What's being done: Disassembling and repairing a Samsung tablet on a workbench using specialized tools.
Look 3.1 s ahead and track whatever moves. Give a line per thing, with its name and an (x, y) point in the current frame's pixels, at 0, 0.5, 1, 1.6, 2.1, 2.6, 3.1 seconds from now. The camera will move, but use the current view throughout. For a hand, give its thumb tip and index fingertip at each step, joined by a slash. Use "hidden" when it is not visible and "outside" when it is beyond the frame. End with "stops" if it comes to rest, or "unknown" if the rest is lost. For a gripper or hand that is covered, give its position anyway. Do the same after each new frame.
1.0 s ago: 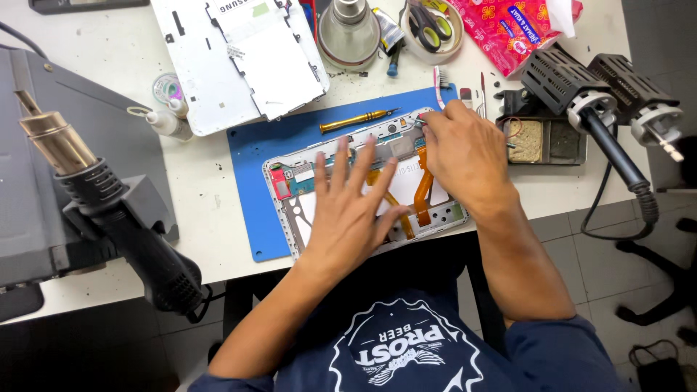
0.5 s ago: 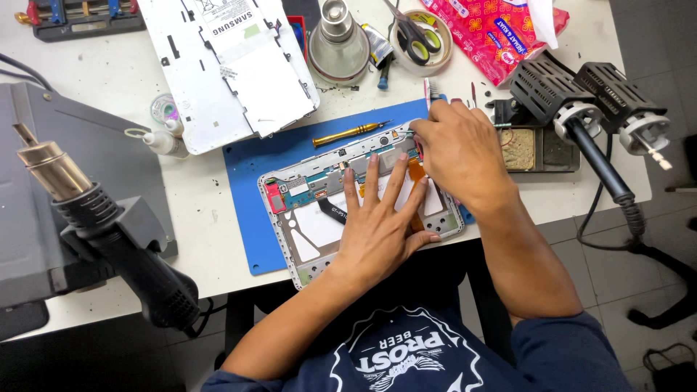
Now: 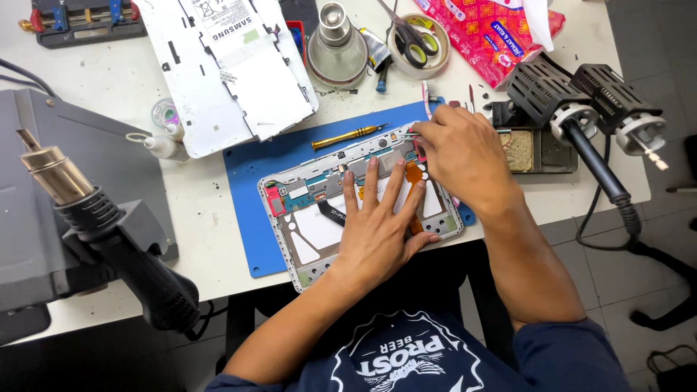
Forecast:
right hand: (417, 136)/(415, 132) (419, 137)/(418, 133) (414, 138)/(412, 134) (419, 136)/(416, 138) (418, 138)/(415, 133) (413, 137)/(407, 129) (400, 144)/(398, 124)

